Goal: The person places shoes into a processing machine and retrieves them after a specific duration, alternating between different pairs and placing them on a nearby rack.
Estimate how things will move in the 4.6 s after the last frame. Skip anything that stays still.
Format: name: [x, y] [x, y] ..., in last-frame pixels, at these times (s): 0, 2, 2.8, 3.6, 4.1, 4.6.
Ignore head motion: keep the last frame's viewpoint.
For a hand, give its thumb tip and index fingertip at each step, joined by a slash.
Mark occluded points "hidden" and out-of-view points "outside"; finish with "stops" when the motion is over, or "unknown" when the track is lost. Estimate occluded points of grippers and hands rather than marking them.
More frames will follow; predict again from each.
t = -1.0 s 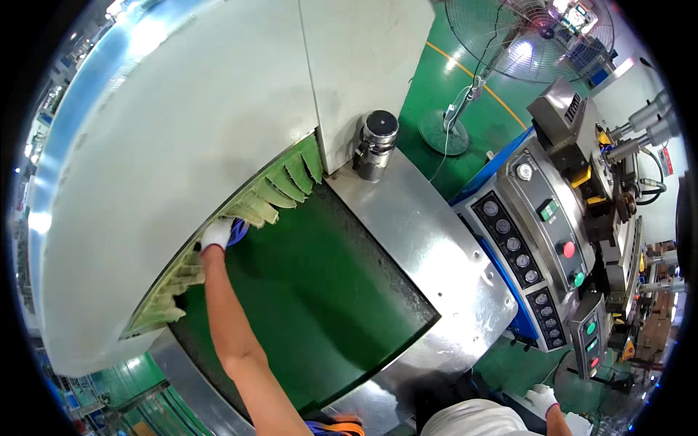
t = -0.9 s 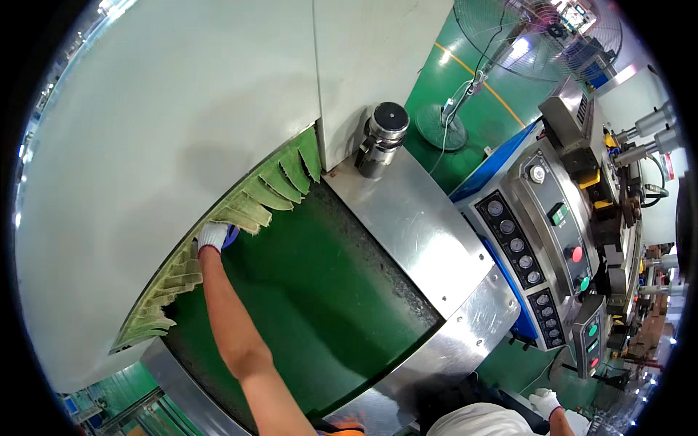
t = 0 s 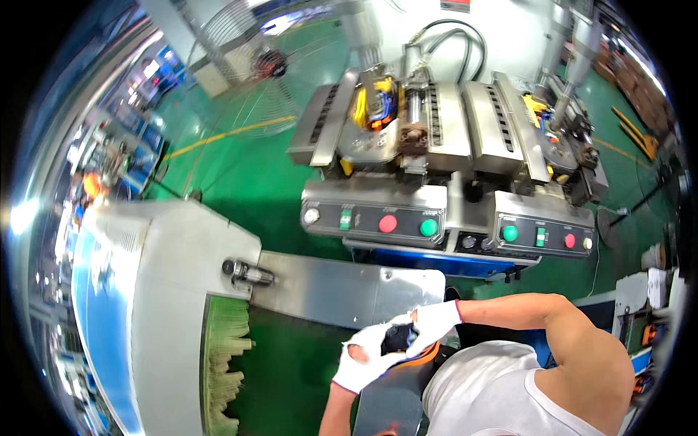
black, purple and orange sneaker: [401, 341] [380, 150] [370, 143] hidden hidden hidden
black, purple and orange sneaker: [381, 107] [385, 343] [383, 336] [391, 329] [399, 327] [403, 324]
black and blue sneaker: hidden hidden hidden hidden [258, 398] [340, 384]
left hand: [401, 351]/[393, 333] [403, 355]/[394, 356] [344, 348]/[331, 341] [231, 403]/[231, 406] [247, 412]/[246, 412] [345, 385]/[340, 383]
right hand: [412, 358]/[392, 336] [369, 150]/[375, 156] [425, 289]/[419, 256] [420, 321]/[411, 299] [418, 321]/[412, 298] [388, 379]/[375, 352]

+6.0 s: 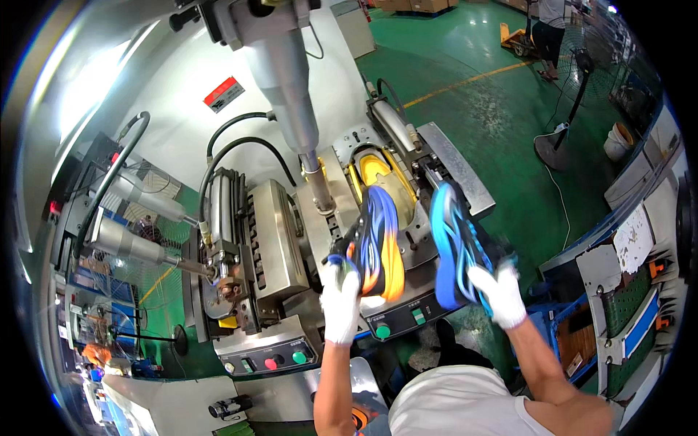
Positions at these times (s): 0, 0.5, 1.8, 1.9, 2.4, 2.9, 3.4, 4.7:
black and blue sneaker: [462, 246] [383, 185] hidden hidden hidden [368, 172] stops
black, purple and orange sneaker: [373, 244] outside [333, 422] [333, 422] [333, 422] [333, 422] [333, 422] [344, 420]
black, purple and orange sneaker: hidden hidden hidden hidden outside outside [322, 384] [339, 370]
left hand: [351, 275]/[343, 258] outside outside outside outside outside [259, 388]/[237, 378] [338, 415]/[323, 414]
right hand: [472, 270]/[471, 262] [368, 187]/[379, 185] [368, 393]/[359, 375] [369, 394]/[357, 377] [366, 395]/[360, 377] outside [350, 385]/[343, 375] [373, 377]/[359, 371]

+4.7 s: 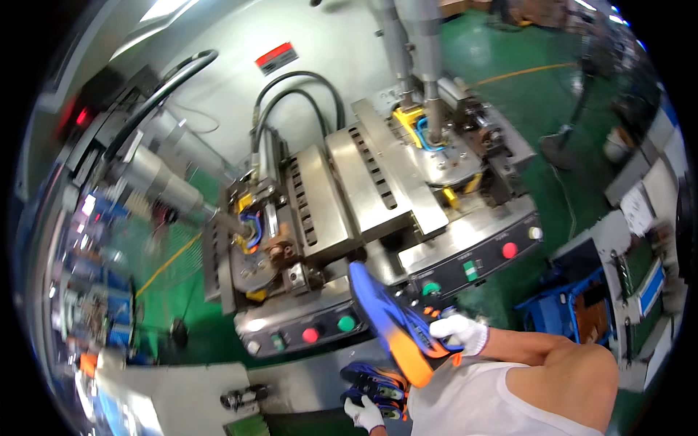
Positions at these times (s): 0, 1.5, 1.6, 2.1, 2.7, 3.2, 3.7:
black, purple and orange sneaker: [251, 230] [251, 244] [245, 299] outside [384, 432] [386, 420] outside
black, purple and orange sneaker: [404, 323] [378, 276] [322, 271] [280, 228] [270, 245] [252, 279] [252, 279]
left hand: [365, 400]/[348, 400] [249, 252]/[222, 246] [251, 316]/[221, 312] outside [398, 426]/outside [402, 423]/[391, 430] outside
right hand: [434, 332]/[417, 329] [406, 296]/[393, 272] [343, 283]/[338, 272] [274, 217]/[277, 216] [257, 241]/[263, 229] [370, 371]/[336, 356] [388, 412]/[382, 395]

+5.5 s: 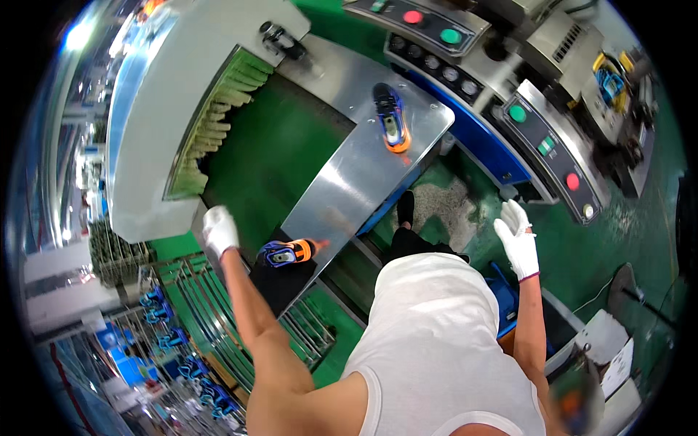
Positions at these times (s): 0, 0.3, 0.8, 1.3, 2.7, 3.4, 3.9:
black and blue sneaker: [611, 85] [611, 85] [611, 85] [611, 85] [611, 85] [605, 87] [597, 75]
black and blue sneaker: hidden hidden hidden hidden [399, 54] [605, 223] hidden
left hand: [224, 210]/[227, 208] [270, 265]/[260, 261] [284, 219]/[275, 209] [239, 110]/[231, 110] [394, 114]/[398, 99] [609, 102]/[597, 75] [583, 72]/[581, 59]
right hand: [497, 223]/[509, 202] [487, 198]/[498, 183] [431, 149]/[447, 134] [410, 134]/[426, 114] [407, 115]/[407, 78] [549, 249]/[557, 246] [629, 152]/[624, 152]

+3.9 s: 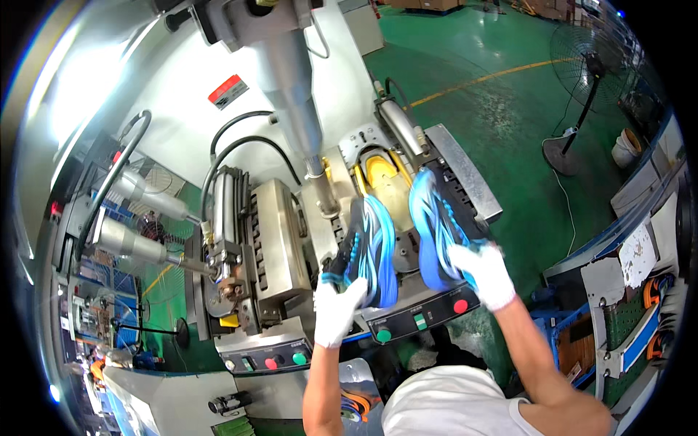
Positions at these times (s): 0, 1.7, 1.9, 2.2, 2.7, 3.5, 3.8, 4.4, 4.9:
black, purple and orange sneaker: [356, 405] [352, 399] [346, 395] [344, 398] [337, 402] stops
black and blue sneaker: [366, 253] [308, 409] stops
black, purple and orange sneaker: [229, 269] [229, 269] [229, 269] [229, 269] [229, 269] [229, 269] [239, 259] [227, 375] outside
black and blue sneaker: [445, 231] hidden hidden hidden [368, 178] stops
black and blue sneaker: hidden outside outside outside outside [288, 413] [305, 346] [211, 307] [247, 257]
left hand: [360, 283]/[347, 263] outside outside outside outside [235, 314]/[215, 304] [251, 263]/[229, 262] [240, 392]/[222, 389] outside
right hand: [452, 253]/[449, 254] [376, 396]/[370, 378] [373, 396]/[367, 378] [364, 403]/[360, 384] [348, 428]/[353, 404] [358, 396]/[345, 370] [389, 365]/[377, 334] [229, 292]/[228, 285] [252, 250]/[257, 239]

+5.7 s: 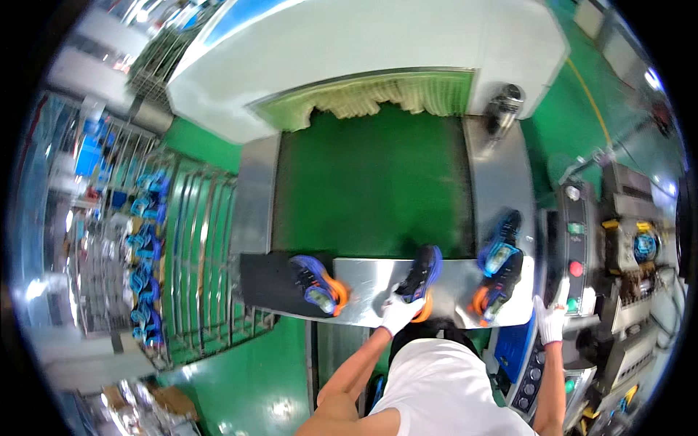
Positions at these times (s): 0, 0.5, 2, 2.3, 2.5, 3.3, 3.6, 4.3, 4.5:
black, purple and orange sneaker: [498, 286] [495, 306] outside hidden hidden hidden hidden hidden hidden
black, purple and orange sneaker: [420, 280] [426, 268] outside outside hidden hidden hidden hidden hidden
left hand: [422, 303]/[409, 295] [419, 292]/[412, 292] outside [418, 220]/[410, 216] [390, 187]/[384, 182] [332, 98]/[336, 104] [353, 99]/[351, 102] [320, 117]/[313, 115] [315, 119]/[308, 117]
right hand: [532, 298]/[554, 280] [493, 316]/[499, 314] outside [457, 394]/[471, 390] [474, 358]/[490, 354] [512, 265]/[532, 262] stops

